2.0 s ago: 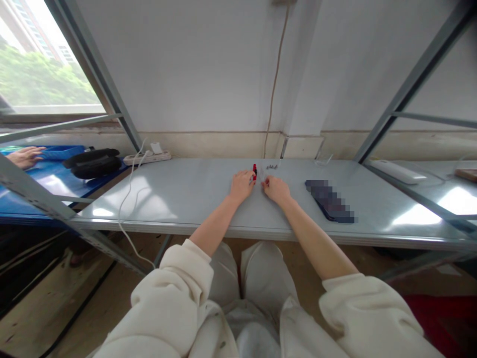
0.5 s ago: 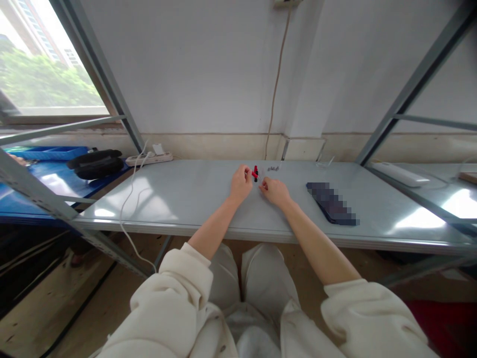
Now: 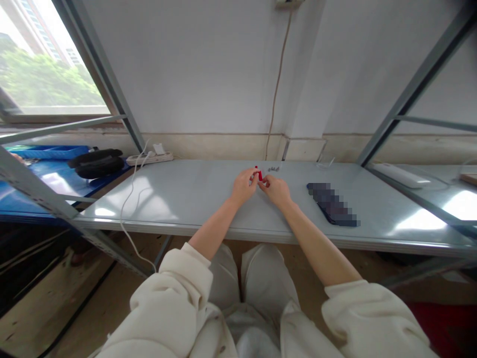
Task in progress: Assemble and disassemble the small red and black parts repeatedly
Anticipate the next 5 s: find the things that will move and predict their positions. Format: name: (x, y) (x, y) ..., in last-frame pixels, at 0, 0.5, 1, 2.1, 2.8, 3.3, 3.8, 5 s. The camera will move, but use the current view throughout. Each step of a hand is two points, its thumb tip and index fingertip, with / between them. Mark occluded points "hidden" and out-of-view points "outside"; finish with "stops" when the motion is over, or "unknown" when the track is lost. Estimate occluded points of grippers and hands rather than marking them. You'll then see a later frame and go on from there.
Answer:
small red cap: (260, 176) (261, 174) (240, 167) (219, 174) stops
left hand: (258, 175)/(261, 172) (258, 175)/(259, 171) (243, 171)/(242, 172) (223, 179)/(216, 175) (256, 186)/(259, 173) (249, 181)/(249, 180) (244, 177)/(244, 176) (245, 176)/(245, 175)
right hand: (260, 182)/(263, 183) (262, 180)/(264, 180) (259, 180)/(260, 178) (274, 184)/(271, 185) (264, 185)/(267, 184) (264, 184)/(266, 183) stops

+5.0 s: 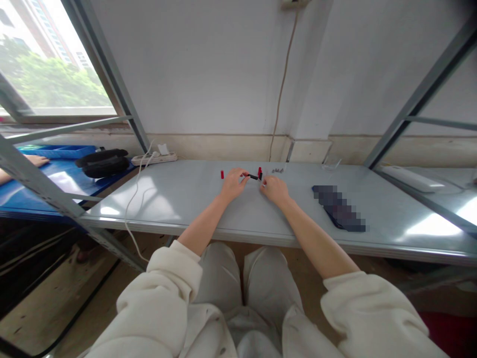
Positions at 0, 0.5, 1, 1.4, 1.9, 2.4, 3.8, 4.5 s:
small black cap: (254, 177) (257, 177) (256, 180) (246, 170) (229, 173) stops
thin red rod tool: (247, 175) (248, 176) (248, 176) (240, 163) hidden hidden hidden hidden
left hand: (249, 177)/(248, 176) (252, 181)/(257, 173) (253, 177)/(253, 176) (243, 168)/(242, 168) (229, 169)/(228, 169) stops

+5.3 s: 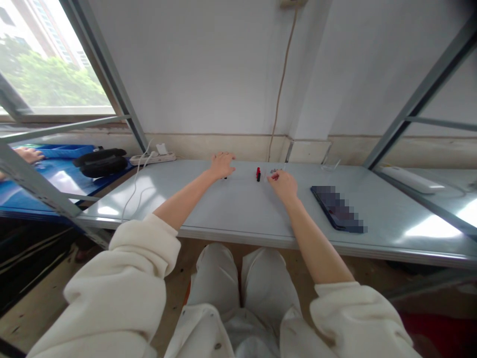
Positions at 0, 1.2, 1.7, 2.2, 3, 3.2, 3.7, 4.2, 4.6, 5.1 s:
small black cap: (258, 178) (252, 178) (252, 179) (251, 178) (254, 179) (253, 182) (241, 176) (229, 174) stops
left hand: (235, 169)/(235, 159) (249, 179)/(248, 178) (247, 182)/(246, 181) (246, 180)/(245, 179) (251, 183)/(255, 175) (250, 180)/(251, 178) (219, 161)/(222, 164) (210, 166)/(215, 167) (211, 166)/(215, 167) (259, 177)/(259, 178)
right hand: (270, 178)/(271, 180) (264, 182)/(266, 182) (264, 182)/(266, 181) (260, 186)/(260, 185) (257, 184)/(259, 183) (256, 186)/(257, 184) (242, 183)/(243, 184) (232, 180)/(232, 180) (231, 181)/(235, 179) (268, 180)/(269, 181)

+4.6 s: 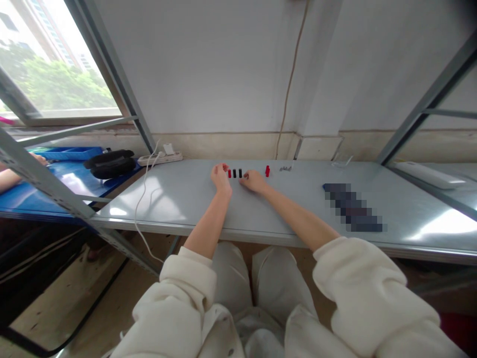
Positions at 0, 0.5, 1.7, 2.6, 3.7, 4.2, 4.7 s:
left hand: (220, 165)/(225, 166) (270, 175)/(269, 176) (258, 174)/(259, 175) (253, 173)/(255, 174) (258, 177)/(261, 168) (259, 182)/(266, 170) (244, 165)/(247, 163)
right hand: (240, 180)/(244, 178) (278, 178)/(279, 179) (273, 177)/(274, 177) (266, 182)/(266, 183) (264, 182)/(265, 182) (265, 179)/(266, 178) (260, 181)/(262, 181)

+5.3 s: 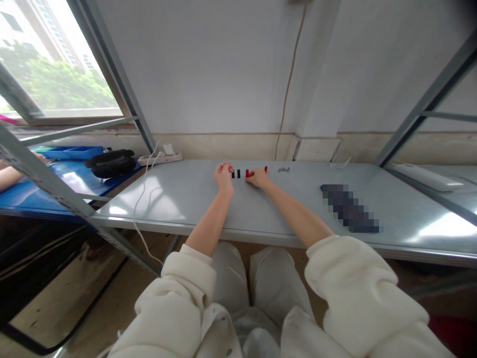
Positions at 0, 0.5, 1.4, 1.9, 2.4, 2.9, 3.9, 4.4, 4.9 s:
small red cap: (266, 170) (266, 170) (261, 167) (262, 179) (260, 172) (261, 172) (257, 173) stops
thin red rod tool: hidden hidden hidden hidden (252, 170) (253, 170) hidden hidden (250, 180)
left hand: (228, 164)/(229, 165) (245, 164)/(246, 171) (260, 180)/(262, 173) (258, 181)/(261, 177) (254, 173)/(255, 171) (256, 173)/(255, 171) (242, 168)/(242, 169) (249, 176)/(249, 177) (253, 181)/(254, 183)
right hand: (247, 180)/(247, 179) (264, 180)/(266, 180) (259, 171)/(261, 173) (261, 181)/(259, 182) (261, 176)/(263, 179) (263, 176)/(263, 177) (254, 180)/(255, 180) (256, 184)/(260, 178) (267, 178)/(266, 178)

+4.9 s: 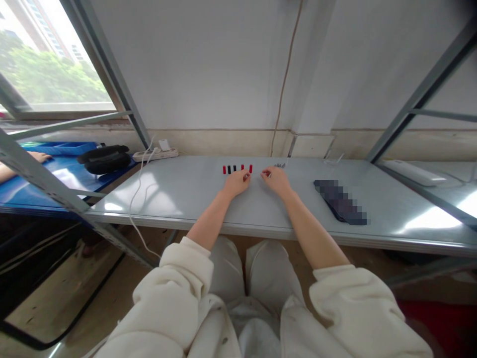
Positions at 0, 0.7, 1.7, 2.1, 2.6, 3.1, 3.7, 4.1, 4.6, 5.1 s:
thin red rod tool: (247, 176) (247, 176) hidden hidden (250, 167) (250, 169) (250, 171) (245, 165) (247, 170) (249, 175)
left hand: (249, 177)/(250, 178) (250, 177)/(251, 180) (255, 179)/(255, 160) (252, 176)/(253, 163) (252, 168)/(252, 167) (252, 167)/(251, 172) (252, 168)/(252, 174) (245, 162)/(247, 166) (252, 165)/(251, 170) (250, 168)/(251, 171)
right hand: (263, 174)/(262, 174) (261, 176)/(261, 178) (262, 178)/(262, 176) (261, 178)/(261, 177) (262, 164)/(261, 177) (261, 162)/(263, 174) (260, 163)/(262, 179) (271, 158)/(268, 174) (252, 173)/(253, 175) (250, 178)/(252, 180)

